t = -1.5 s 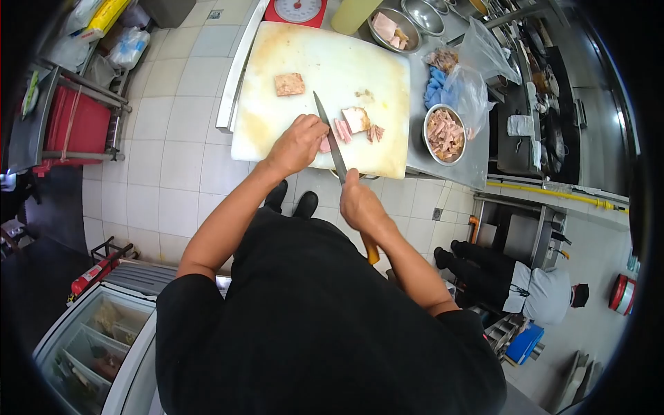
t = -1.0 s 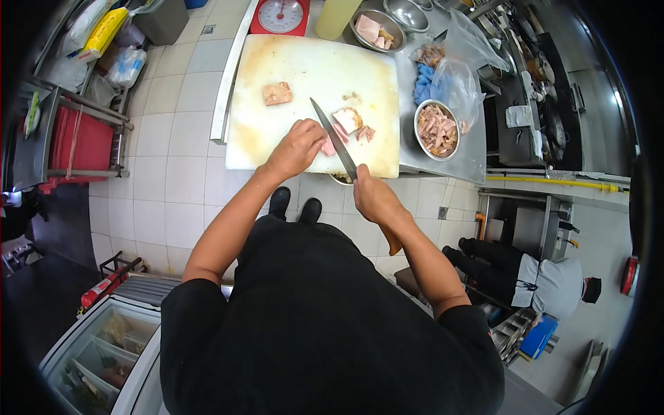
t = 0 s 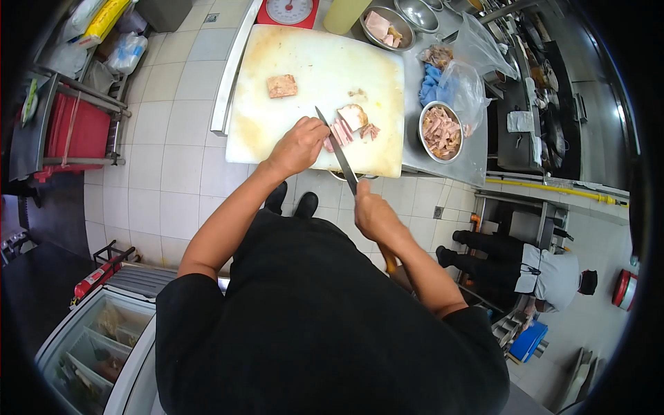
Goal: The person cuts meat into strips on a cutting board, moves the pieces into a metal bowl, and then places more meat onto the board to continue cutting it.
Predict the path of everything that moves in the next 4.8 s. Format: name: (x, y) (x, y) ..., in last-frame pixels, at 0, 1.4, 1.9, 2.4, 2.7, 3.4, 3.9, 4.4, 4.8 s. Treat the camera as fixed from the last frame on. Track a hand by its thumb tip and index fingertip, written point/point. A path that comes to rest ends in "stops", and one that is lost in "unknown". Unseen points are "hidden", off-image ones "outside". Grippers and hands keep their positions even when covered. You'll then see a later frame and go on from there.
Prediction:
chef's knife with yellow handle: (351, 182) (360, 179) (354, 176) (353, 175) (354, 173) (354, 174) (350, 178) (348, 168) (348, 175)
small pink piece of meat: (329, 143) (343, 130) stops
browned rectangular slab of meat: (281, 86) (288, 83) (299, 109) (306, 128) (310, 133) (313, 143) stops
left hand: (322, 140)/(327, 135) (288, 94)/(288, 68) (297, 112)/(287, 99) (300, 136)/(312, 114) (302, 131)/(305, 107) (309, 136)/(313, 131) stops
right hand: (363, 205)/(364, 197) (368, 197)/(374, 193) (362, 195)/(368, 191) (359, 196)/(367, 193) (361, 189)/(367, 185) (363, 189)/(370, 186) (364, 197)/(365, 191) (362, 182)/(362, 178) (364, 193)/(364, 186)

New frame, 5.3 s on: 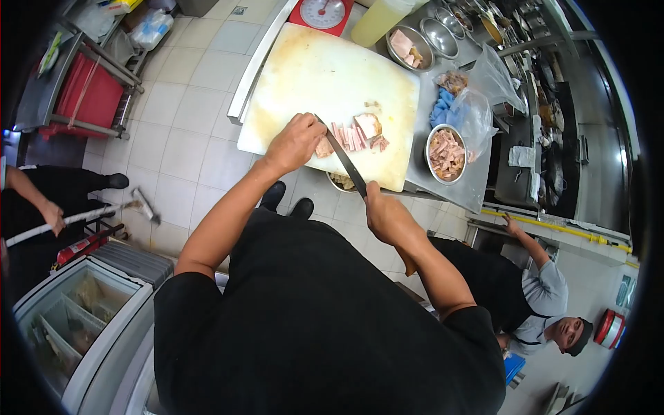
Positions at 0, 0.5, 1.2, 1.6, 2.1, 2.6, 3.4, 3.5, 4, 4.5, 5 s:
chef's knife with yellow handle: (361, 187) (357, 184) (346, 176) (370, 152) (347, 116) (345, 111) (358, 119) (362, 130) (382, 167) (370, 191) (349, 184)
browned rectangular slab of meat: (324, 147) (322, 146) (321, 148) (312, 127) (309, 114) (308, 115) (308, 115) (308, 115) (310, 121) (313, 135) (314, 139)
left hand: (318, 137)/(322, 133) (317, 137)/(320, 133) (315, 145)/(316, 135) (317, 136)/(315, 110) (297, 120)/(312, 94) (298, 104)/(298, 102) (300, 103)/(300, 100) (301, 103)/(301, 100) (311, 138)/(321, 109) (316, 153)/(311, 115) (308, 133)/(310, 128)
right hand: (375, 206)/(376, 199) (370, 202)/(371, 195) (352, 190)/(357, 187) (371, 164)/(374, 168) (347, 120)/(340, 131) (341, 114)/(339, 132) (358, 121)/(354, 136) (348, 143)/(364, 136) (377, 190)/(382, 188) (371, 203)/(369, 203) (356, 198)/(362, 195)

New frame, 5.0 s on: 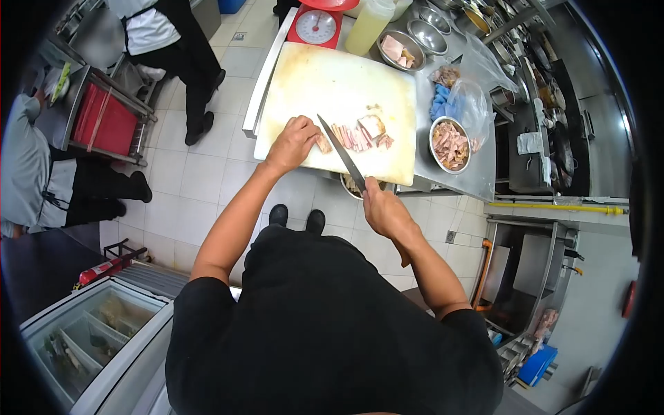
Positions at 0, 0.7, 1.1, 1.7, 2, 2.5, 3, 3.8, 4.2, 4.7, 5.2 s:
chef's knife with yellow handle: (359, 181) (356, 179) (347, 178) (345, 174) (385, 180) (408, 194) (356, 200) (366, 185) (366, 189) (370, 196) (366, 193)
browned rectangular slab of meat: (323, 143) (319, 142) (319, 143) (320, 141) (330, 137) (364, 138) stops
chunk of meat with browned skin: (371, 126) (371, 126) (371, 126) (371, 126) (371, 126) (371, 126) (375, 126) (335, 137) (330, 142) stops
left hand: (316, 138)/(318, 134) (311, 139)/(315, 134) (311, 138)/(314, 135) (311, 139)/(315, 133) (331, 148)/(323, 125) (348, 106)/(345, 90) (381, 133)/(364, 119) (335, 119)/(326, 126) (328, 148)/(338, 135) (333, 142)/(336, 136) (333, 141)/(337, 136)
right hand: (366, 193)/(372, 190) (362, 191)/(369, 189) (355, 193)/(360, 190) (353, 187)/(357, 185) (389, 194)/(394, 192) (412, 201)/(416, 204) (365, 211)/(364, 211) (373, 196)/(374, 199) (371, 197)/(375, 203) (376, 206)/(383, 207) (376, 205)/(378, 207)

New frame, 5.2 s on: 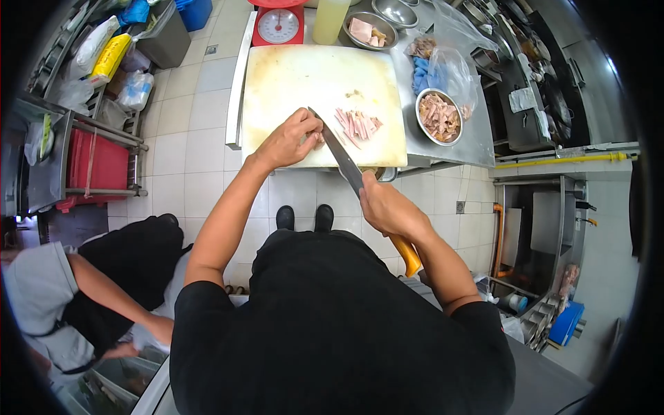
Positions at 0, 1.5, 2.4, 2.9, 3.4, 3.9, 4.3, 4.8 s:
chef's knife with yellow handle: (357, 184) (356, 137) (330, 127) (310, 167) (313, 174) (307, 177) stops
chunk of meat with browned skin: (312, 138) (305, 139) (282, 96) (284, 126) (283, 138) (251, 133) (239, 135) (282, 136)
left hand: (315, 137)/(319, 131) (311, 148)/(300, 137) (277, 102)/(283, 91) (281, 123)/(286, 115) (281, 145)/(283, 124) (242, 134)/(235, 130) (237, 138)/(220, 120) (277, 138)/(280, 127)
right hand: (370, 195)/(373, 196) (360, 147)/(365, 148) (323, 136)/(324, 141) (307, 176)/(316, 178) (312, 183)/(321, 185) (304, 189)/(311, 193) (307, 189)/(315, 192) (306, 188)/(316, 190)

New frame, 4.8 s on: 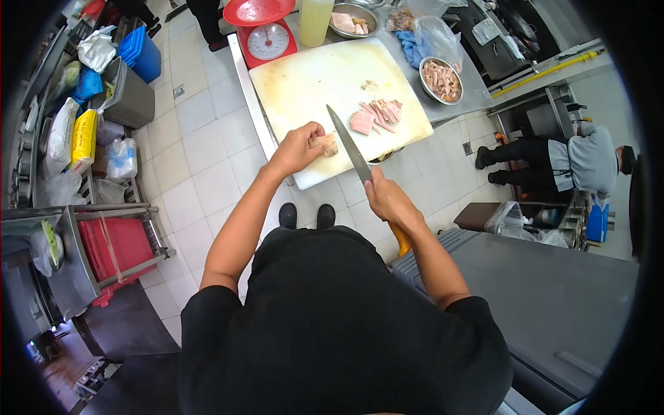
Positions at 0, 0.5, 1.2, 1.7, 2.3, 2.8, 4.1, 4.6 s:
chef's knife with yellow handle: (364, 174) (365, 173) (364, 177) (363, 176) (364, 175) (364, 176) (345, 175) (348, 179)
chunk of meat with browned skin: (326, 145) (326, 148) (322, 146) (318, 159) (323, 141) (325, 145) (323, 144) (320, 147)
left hand: (322, 149)/(320, 138) (319, 142)/(321, 134) (316, 152)/(317, 141) (303, 169)/(292, 177) (316, 142)/(310, 138) (319, 141)/(320, 137) (315, 140)/(318, 136) (311, 141)/(315, 137)
right hand: (369, 184)/(376, 183) (370, 186)/(377, 182) (368, 188)/(375, 188) (367, 187)/(375, 191) (367, 186)/(375, 186) (368, 188)/(377, 187) (357, 195)/(358, 188) (361, 195)/(362, 186)

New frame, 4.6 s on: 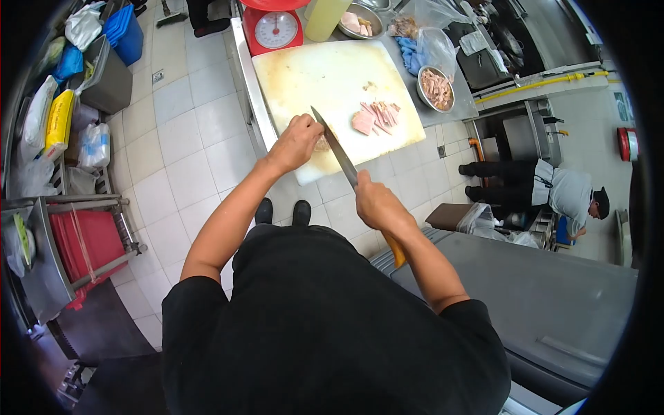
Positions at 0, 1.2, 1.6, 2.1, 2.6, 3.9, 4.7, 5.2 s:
chef's knife with yellow handle: (352, 177) (335, 174) (334, 172) (358, 185) (378, 164) (379, 163) (381, 162) (382, 170)
chunk of meat with browned skin: (322, 143) (323, 139) (324, 138) (343, 137) (345, 130) (363, 112) stops
flat pink slice of meat: (363, 122) (363, 122) (363, 122) (364, 121) (366, 103) (347, 141) stops
left hand: (315, 137)/(320, 133) (309, 141)/(312, 137) (308, 141)/(311, 137) (365, 124)/(363, 106) (375, 105)/(363, 101) (343, 136)/(344, 131) (340, 138)/(341, 134) (338, 140)/(340, 136)
right hand: (364, 194)/(365, 185) (345, 196)/(347, 189) (344, 188)/(348, 185) (364, 189)/(366, 186) (390, 174)/(383, 169) (393, 173)/(391, 167) (396, 171)/(393, 165) (398, 181)/(395, 176)

